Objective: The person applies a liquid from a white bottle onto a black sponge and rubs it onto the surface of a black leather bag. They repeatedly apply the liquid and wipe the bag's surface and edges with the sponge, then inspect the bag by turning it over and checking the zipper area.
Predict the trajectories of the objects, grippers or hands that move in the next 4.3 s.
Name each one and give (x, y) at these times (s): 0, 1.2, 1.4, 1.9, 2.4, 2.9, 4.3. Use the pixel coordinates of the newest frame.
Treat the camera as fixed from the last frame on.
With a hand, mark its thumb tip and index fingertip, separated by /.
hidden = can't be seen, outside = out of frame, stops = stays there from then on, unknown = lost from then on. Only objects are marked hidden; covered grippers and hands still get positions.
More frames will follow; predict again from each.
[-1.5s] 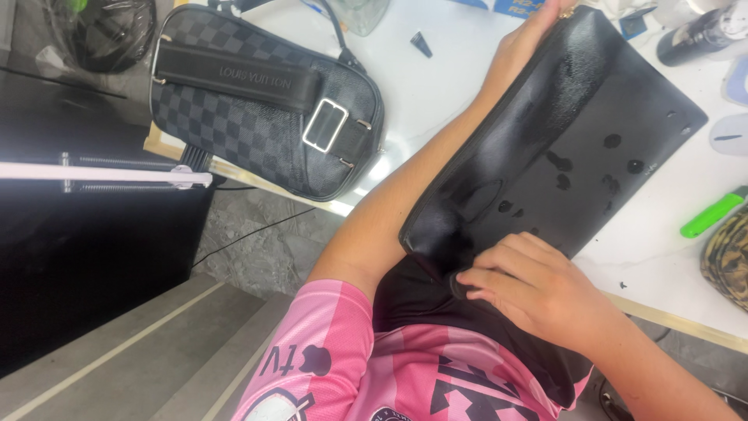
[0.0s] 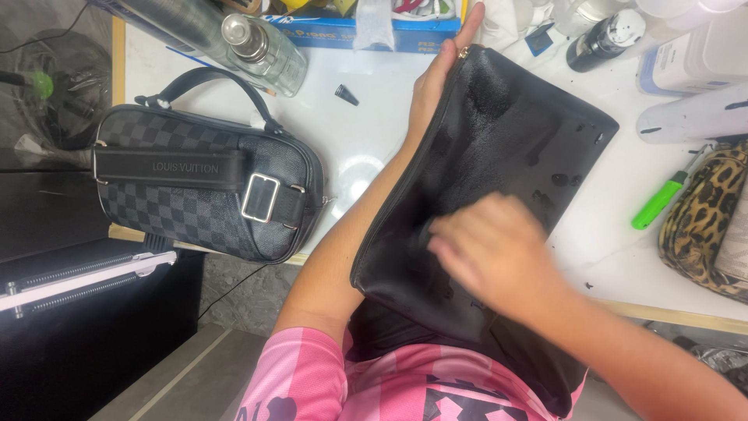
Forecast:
black sponge applicator with handle: (435, 234) (357, 272) (386, 235) (384, 246) (551, 141) (556, 184) (568, 133)
right hand: (440, 238)/(445, 223) (366, 283)/(364, 260) (390, 238)/(390, 220) (396, 256)/(397, 233) (536, 164)/(547, 151) (551, 194)/(563, 179) (548, 160)/(562, 145)

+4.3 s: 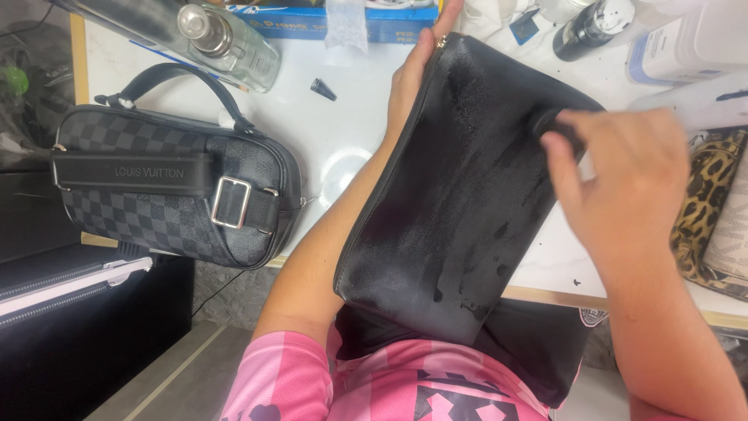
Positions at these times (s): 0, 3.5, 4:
black sponge applicator with handle: (555, 127) (543, 162) (506, 178)
left hand: (425, 31)/outside (441, 33)/(476, 28) (427, 34)/(470, 18)
right hand: (534, 156)/(549, 140) (527, 200)/(536, 186) (500, 200)/(507, 187)

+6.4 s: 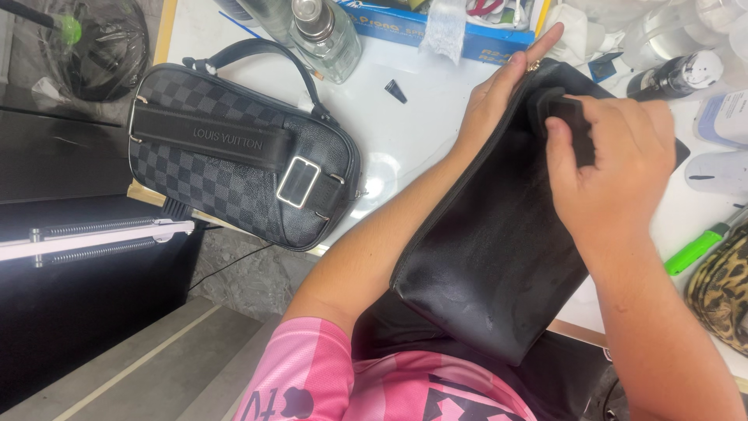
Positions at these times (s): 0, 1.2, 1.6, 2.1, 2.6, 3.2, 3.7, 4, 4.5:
black leather zip pouch: (526, 210) (544, 202) (544, 196) (553, 194) (546, 205) (547, 210) (547, 214) (535, 219) (550, 208)
black sponge applicator with handle: (561, 117) (458, 216) (421, 262) (476, 290) (551, 290) (562, 313) (600, 248) (567, 368) (433, 323)
left hand: (517, 51)/(556, 35) (518, 56)/(554, 44) (512, 59)/(547, 49) (516, 58)/(542, 49) (514, 56)/(555, 46) (515, 62)/(557, 39) (517, 65)/(556, 46) (501, 78)/(530, 88) (514, 71)/(522, 100)
right hand: (548, 127)/(561, 116) (465, 233)/(465, 215) (437, 272)/(434, 252) (498, 297)/(480, 285) (549, 301)/(555, 284) (562, 321)/(569, 304) (596, 261)/(612, 245) (562, 373)/(571, 352) (462, 347)/(438, 328)

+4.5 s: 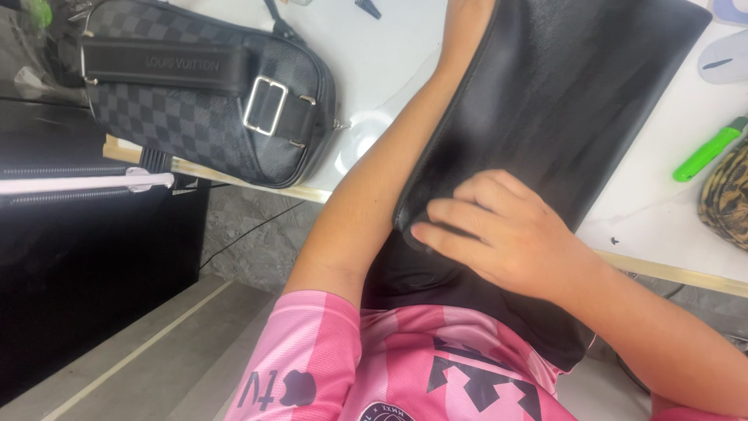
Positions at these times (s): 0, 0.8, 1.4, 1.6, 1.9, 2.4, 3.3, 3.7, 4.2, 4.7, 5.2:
black leather zip pouch: (549, 117) (551, 122) (558, 109) (556, 107) (553, 105) (569, 94) (560, 103) (568, 93) (565, 93) (567, 99) (560, 102)
black sponge applicator with handle: (421, 230) (556, 220) (417, 205) (490, 232) (641, 80) (508, 178) outside (519, 141) (558, 195) (715, 54) outside
left hand: outside outside/(496, 7) outside outside outside outside outside outside outside outside outside
right hand: (455, 253)/(425, 232) (557, 230)/(563, 210) (436, 220)/(430, 195) (498, 238)/(494, 216) (636, 95)/(649, 79) (523, 192)/(521, 172) outside (530, 140)/(532, 118) (564, 205)/(567, 182) (692, 71)/(715, 53) outside

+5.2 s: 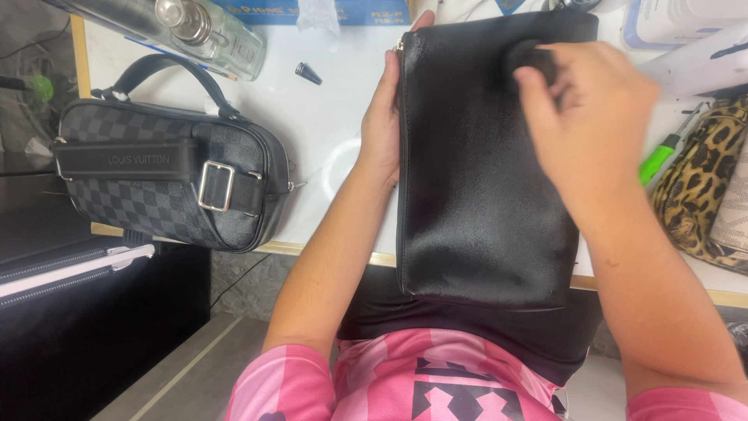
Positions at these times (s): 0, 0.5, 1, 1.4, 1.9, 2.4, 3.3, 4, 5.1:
black leather zip pouch: (491, 164) (492, 157) (491, 167) (458, 175) (514, 128) (551, 103) (588, 168) (585, 147) (570, 160)
black sponge applicator with handle: (533, 63) (434, 299) (615, 275) (629, 251) (561, 228) (654, 115) outside (592, 389) (558, 375)
left hand: (387, 51)/(430, 22) (394, 54)/(429, 25) (374, 78)/(410, 42) (324, 174)/(327, 110) (366, 252)/(308, 146) (389, 354)/(315, 198) (461, 350)/(402, 320) (455, 298)/(405, 302) (463, 310)/(430, 332)
right hand: (515, 84)/(530, 67) (438, 311)/(438, 286) (616, 280)/(619, 270) (654, 262)/(639, 249) (594, 230)/(583, 210) (697, 117)/(680, 98) (550, 372)/(616, 367) (559, 353)/(642, 347) (528, 343)/(606, 333)

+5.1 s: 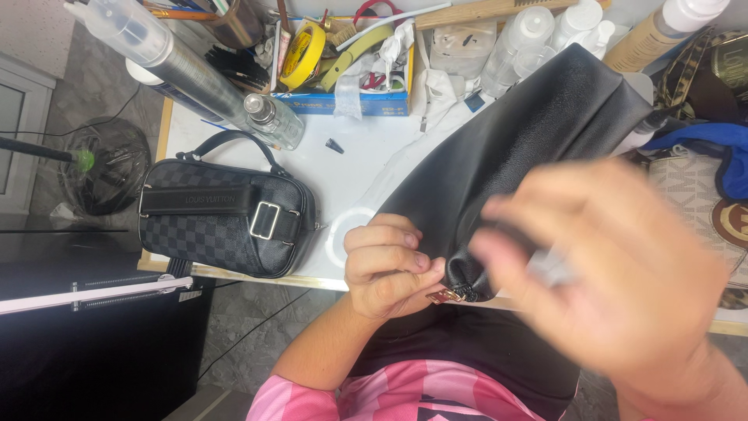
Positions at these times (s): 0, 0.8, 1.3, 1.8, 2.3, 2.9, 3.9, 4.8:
black leather zip pouch: (508, 164) (474, 139) (462, 133) (398, 130) (382, 154) (474, 213) (476, 217) (458, 182)
black sponge applicator with handle: (503, 240) (575, 170) (515, 175) (505, 180) (543, 194) (599, 238) (593, 251) (578, 194)
left hand: (458, 266)/(438, 271) (410, 274)/(376, 244) (442, 281)/(420, 245) (354, 250)/(322, 201) (277, 213)/(279, 165) (346, 203)/(360, 192) (428, 218)/(410, 186) (469, 283)/(467, 265)
right hand: (490, 235)/(515, 204) (568, 187)/(606, 157) (525, 166)/(550, 136) (524, 165)/(512, 164) (565, 185)/(547, 190) (627, 238)/(611, 234) (580, 259)/(602, 254) (579, 200)/(587, 196)

